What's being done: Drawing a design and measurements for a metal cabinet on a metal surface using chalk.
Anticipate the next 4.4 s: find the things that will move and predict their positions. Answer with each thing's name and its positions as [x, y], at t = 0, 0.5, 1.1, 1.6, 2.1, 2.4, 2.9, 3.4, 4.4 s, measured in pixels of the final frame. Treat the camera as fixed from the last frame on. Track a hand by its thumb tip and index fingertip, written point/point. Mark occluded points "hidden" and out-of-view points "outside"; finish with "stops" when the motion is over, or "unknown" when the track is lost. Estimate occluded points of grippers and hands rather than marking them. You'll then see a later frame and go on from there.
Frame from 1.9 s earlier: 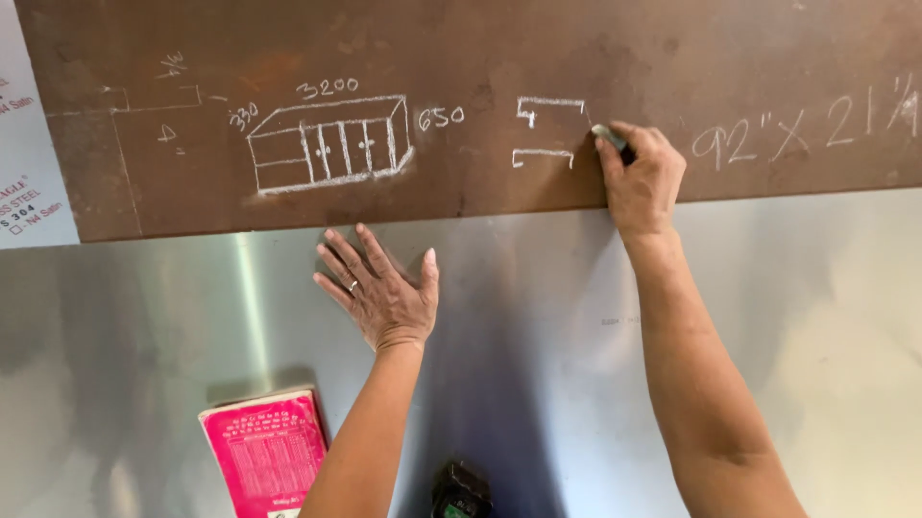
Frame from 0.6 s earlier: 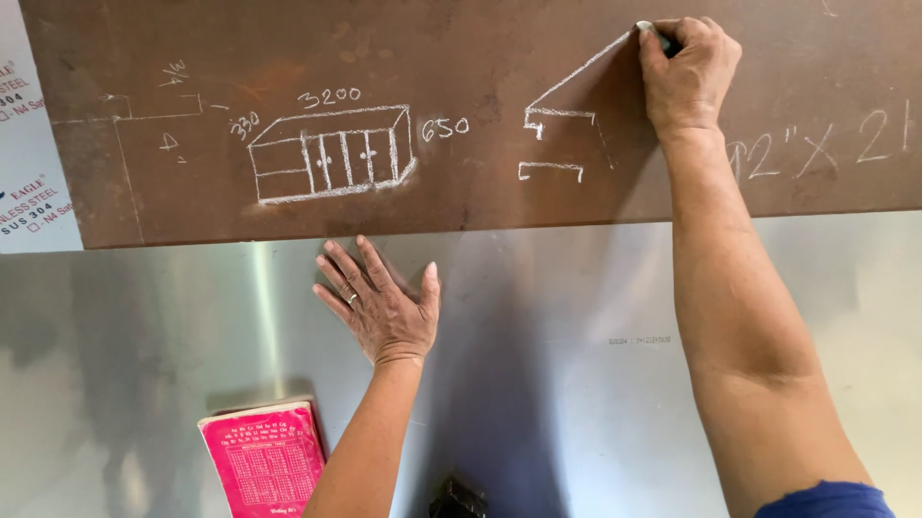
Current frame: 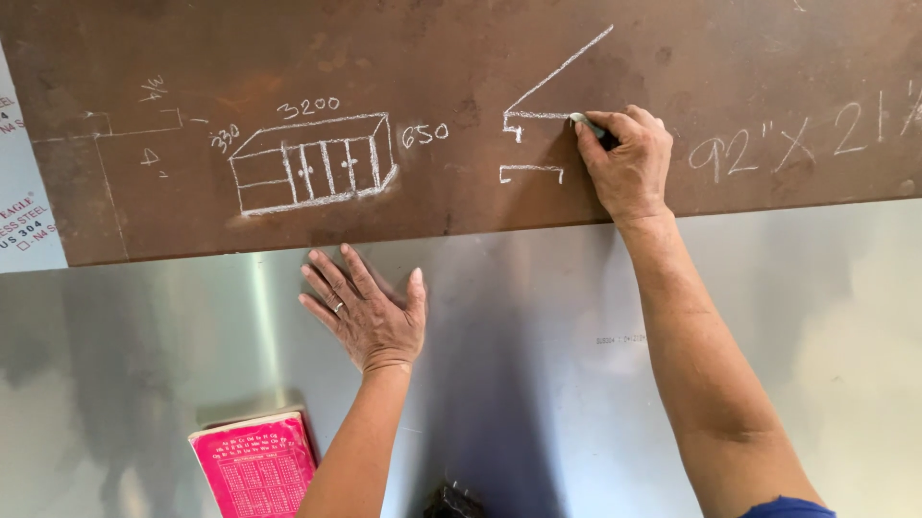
white chalk in dark holder: [588, 124] [665, 54] [627, 42] [665, 45] [670, 51] [669, 50] [662, 61] [660, 57] [672, 103]
right hand: [582, 125]/[591, 117] [661, 59]/[670, 47] [621, 41]/[630, 34] [659, 47]/[669, 41] [665, 50]/[674, 41] [664, 52]/[671, 46] [658, 61]/[667, 54] [658, 60]/[666, 49] [666, 109]/[674, 102]

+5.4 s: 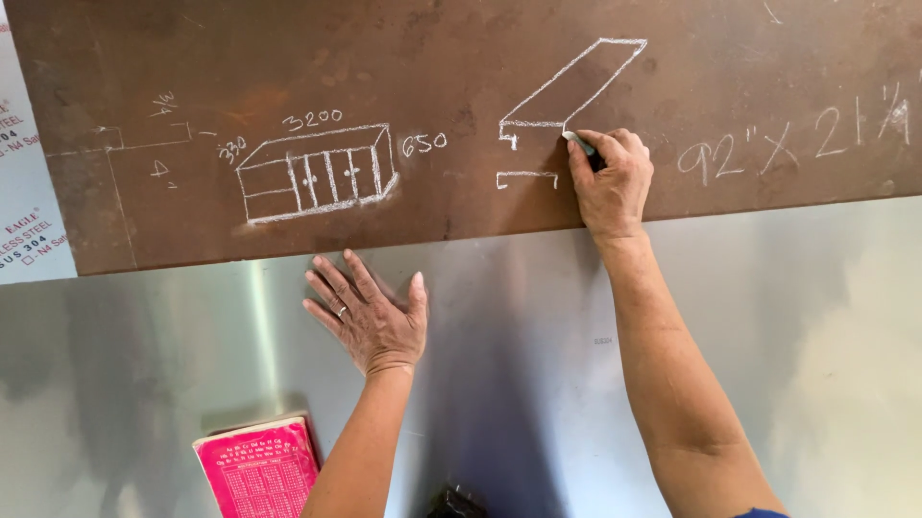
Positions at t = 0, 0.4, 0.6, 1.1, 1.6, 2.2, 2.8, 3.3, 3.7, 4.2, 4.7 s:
white chalk in dark holder: [579, 142] [611, 111] [638, 82] [660, 53] [659, 66] [617, 260] [547, 215] [513, 175] [554, 137] [558, 133] [565, 178]
right hand: [572, 145]/[580, 135] [604, 111]/[615, 102] [632, 82]/[641, 75] [658, 51]/[665, 41] [660, 64]/[665, 54] [612, 263]/[620, 258] [548, 216]/[557, 204] [508, 178]/[514, 170] [549, 141]/[558, 132] [555, 136]/[563, 129] [561, 178]/[569, 170]

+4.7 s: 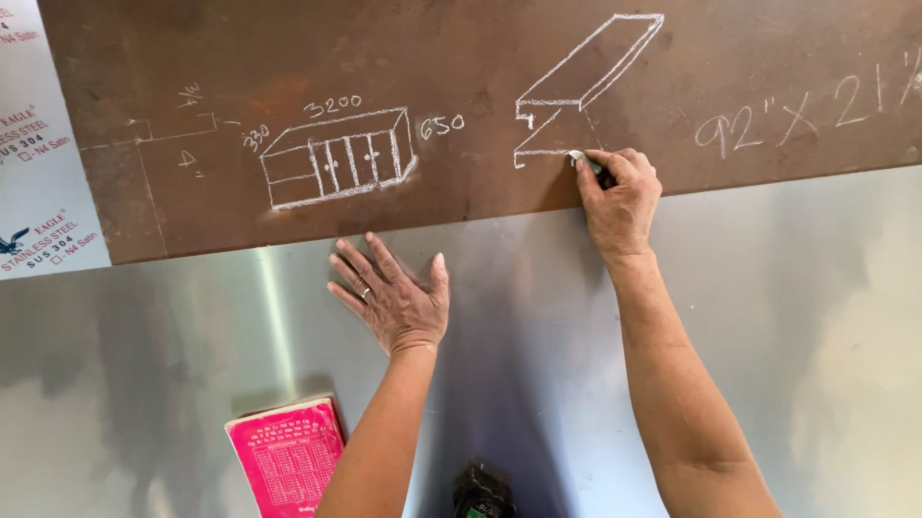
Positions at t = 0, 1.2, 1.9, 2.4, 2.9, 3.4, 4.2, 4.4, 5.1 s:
white chalk in dark holder: [585, 161] [594, 169] [627, 117] [628, 126] [625, 118] [663, 71] [665, 61] [677, 54] [662, 102]
right hand: [581, 162]/[589, 153] [593, 169]/[602, 161] [622, 116]/[631, 109] [622, 127]/[630, 119] [620, 120]/[629, 113] [661, 73]/[666, 64] [663, 62]/[668, 53] [672, 60]/[676, 50] [669, 99]/[664, 106]

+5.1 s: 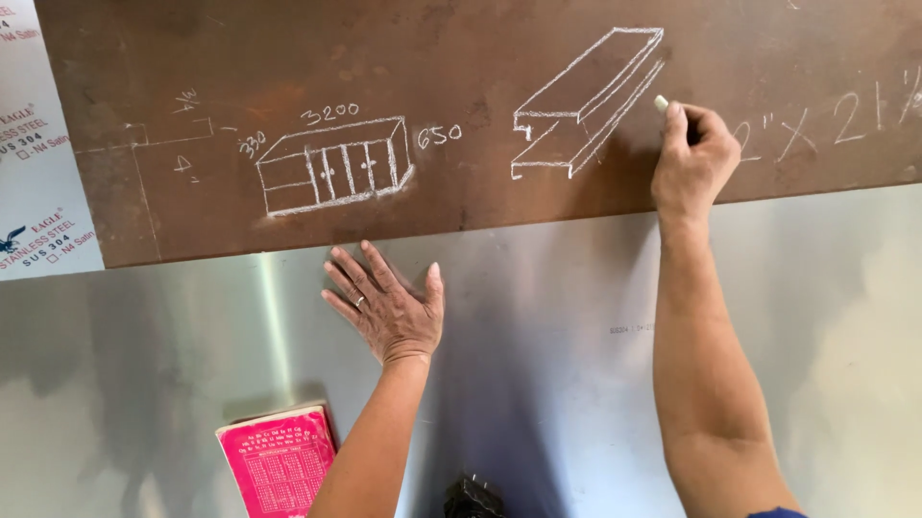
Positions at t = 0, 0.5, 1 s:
white chalk in dark holder: [667, 108] [575, 133] [670, 67]
right hand: [674, 105]/[669, 111] [573, 137]/[582, 122] [667, 68]/[678, 62]

